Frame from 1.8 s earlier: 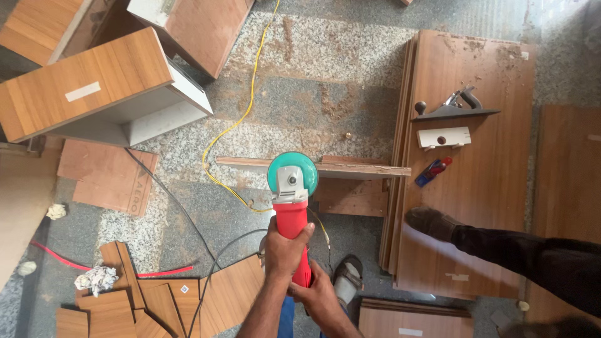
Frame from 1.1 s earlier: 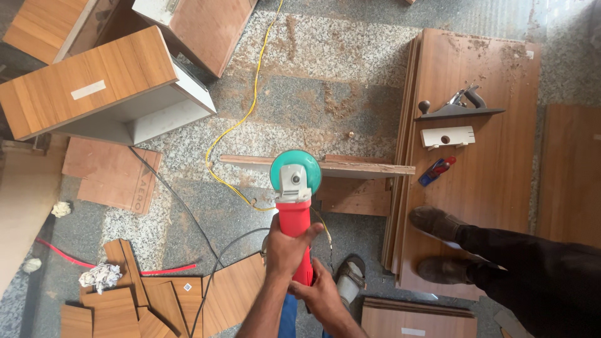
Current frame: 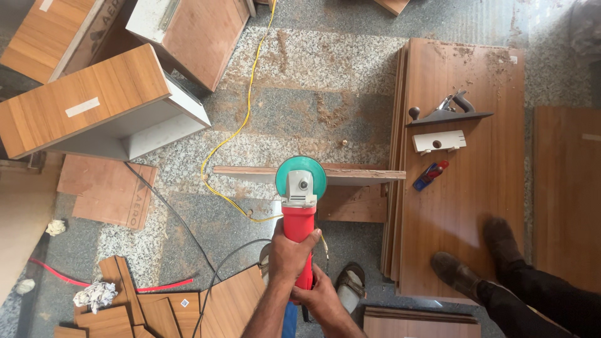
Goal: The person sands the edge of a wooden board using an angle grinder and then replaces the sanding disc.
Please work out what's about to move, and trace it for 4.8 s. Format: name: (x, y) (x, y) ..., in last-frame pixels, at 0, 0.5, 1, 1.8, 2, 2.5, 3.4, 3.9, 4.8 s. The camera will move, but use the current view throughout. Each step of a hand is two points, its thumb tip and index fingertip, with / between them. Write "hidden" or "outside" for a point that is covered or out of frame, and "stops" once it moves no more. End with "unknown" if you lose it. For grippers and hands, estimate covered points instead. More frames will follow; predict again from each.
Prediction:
red angle grinder with green disc: (299, 218) (300, 219) (299, 219) (299, 222) (296, 221) (326, 226) (302, 223) (328, 233) (263, 220)
left hand: (318, 231)/(300, 224) (319, 232)/(300, 224) (318, 234)/(299, 224) (318, 235)/(301, 226) (315, 232)/(300, 222) (344, 240)/(325, 231) (319, 234)/(298, 230) (341, 246)/(319, 236) (279, 227)/(262, 225)
right hand: (287, 286)/(290, 270) (287, 286)/(291, 272) (286, 288)/(291, 274) (287, 289)/(293, 273) (289, 289)/(297, 271) (346, 258)/(325, 257) (323, 252)/(300, 261) (346, 267)/(321, 263) (285, 245)/(264, 263)

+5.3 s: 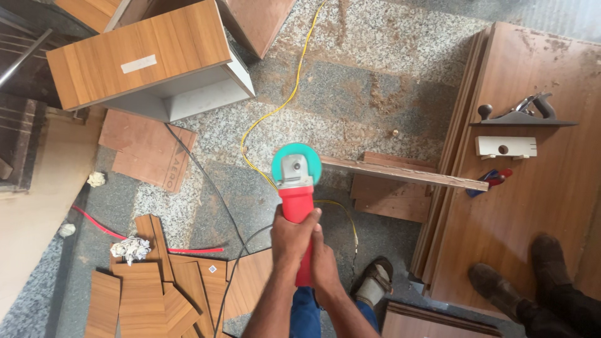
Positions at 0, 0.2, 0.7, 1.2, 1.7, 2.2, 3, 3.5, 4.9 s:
red angle grinder with green disc: (298, 201) (320, 208) (363, 216) (306, 204) (287, 205) (313, 212) (328, 209) (338, 219) (328, 214)
left hand: (317, 210)/(300, 208) (341, 220)/(319, 213) (382, 235)/(356, 221) (324, 216)/(303, 205) (306, 215)/(288, 213) (333, 224)/(312, 216) (350, 222)/(328, 211) (359, 236)/(332, 222) (350, 226)/(328, 217)
right hand: (321, 227)/(297, 250) (341, 238)/(314, 249) (377, 253)/(350, 246) (324, 235)/(301, 240) (309, 232)/(286, 252) (333, 242)/(305, 248) (346, 240)/(321, 240) (354, 251)/(331, 246) (345, 245)/(318, 250)

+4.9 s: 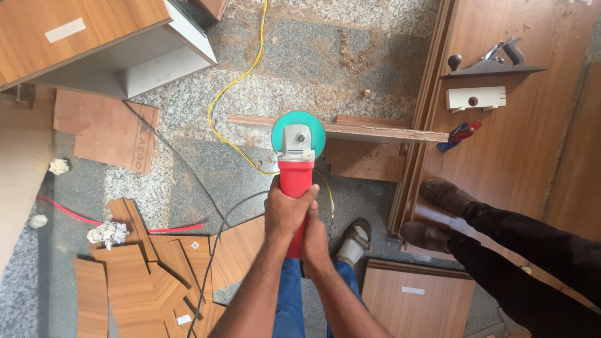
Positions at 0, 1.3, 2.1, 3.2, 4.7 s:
red angle grinder with green disc: (296, 176) (286, 169) (323, 180) (354, 182) (392, 176)
left hand: (316, 186)/(295, 179) (308, 180)/(290, 175) (343, 192)/(317, 181) (374, 199)/(346, 183) (404, 198)/(378, 176)
right hand: (315, 205)/(290, 212) (312, 196)/(289, 219) (341, 211)/(315, 212) (371, 216)/(345, 208) (400, 219)/(375, 201)

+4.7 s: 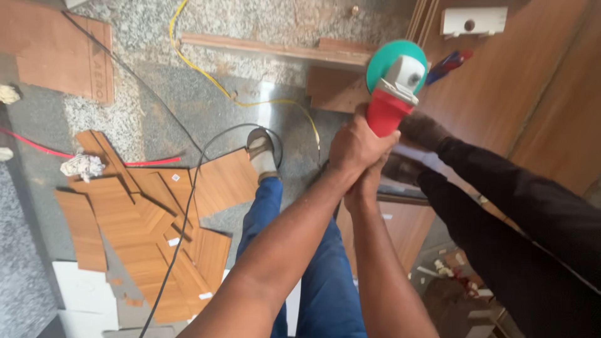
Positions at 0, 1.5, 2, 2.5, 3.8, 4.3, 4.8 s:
red angle grinder with green disc: (387, 108) (333, 114) (308, 112) (301, 115) (257, 107) (300, 125) (295, 119)
left hand: (397, 132)/(371, 108) (348, 133)/(325, 117) (325, 128)/(299, 116) (318, 132)/(293, 120) (275, 119)/(256, 111) (316, 140)/(293, 125) (313, 127)/(289, 115)
right hand: (392, 154)/(367, 136) (347, 150)/(321, 149) (325, 145)/(303, 143) (319, 150)/(297, 150) (282, 137)/(268, 156) (319, 158)/(300, 149) (316, 149)/(298, 144)

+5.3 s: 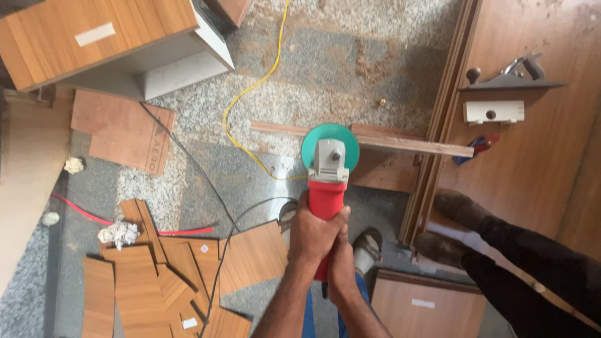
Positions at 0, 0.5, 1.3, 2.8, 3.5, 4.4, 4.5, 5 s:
red angle grinder with green disc: (326, 195) (330, 205) (329, 191) (271, 180) (337, 189) (269, 183) (276, 184) (325, 190)
left hand: (347, 209)/(325, 198) (351, 216)/(325, 201) (349, 209)/(325, 195) (291, 191)/(273, 187) (353, 208)/(328, 192) (287, 192)/(271, 187) (294, 194)/(276, 189) (343, 205)/(319, 192)
right hand: (347, 228)/(320, 227) (350, 237)/(326, 235) (348, 225)/(321, 222) (295, 207)/(277, 226) (352, 223)/(325, 214) (292, 209)/(277, 224) (298, 211)/(281, 224) (343, 222)/(318, 218)

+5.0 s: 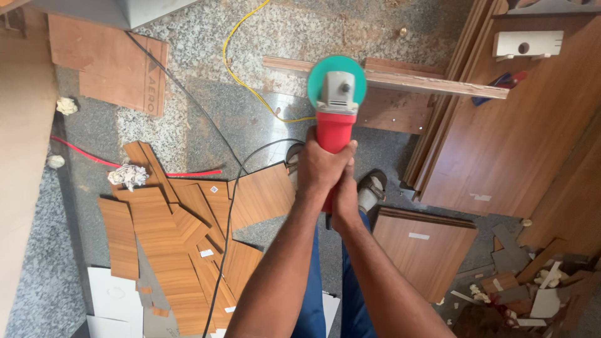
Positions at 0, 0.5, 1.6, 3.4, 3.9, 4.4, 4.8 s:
red angle grinder with green disc: (334, 128) (311, 121) (331, 127) (333, 77) (334, 74) (353, 47) (363, 90)
left hand: (354, 143)/(328, 130) (333, 135)/(308, 126) (354, 141)/(331, 134) (360, 100)/(329, 83) (366, 83)/(341, 60) (380, 68)/(349, 58) (388, 111)/(355, 94)
right hand: (352, 162)/(325, 159) (335, 153)/(308, 161) (354, 159)/(329, 168) unknown

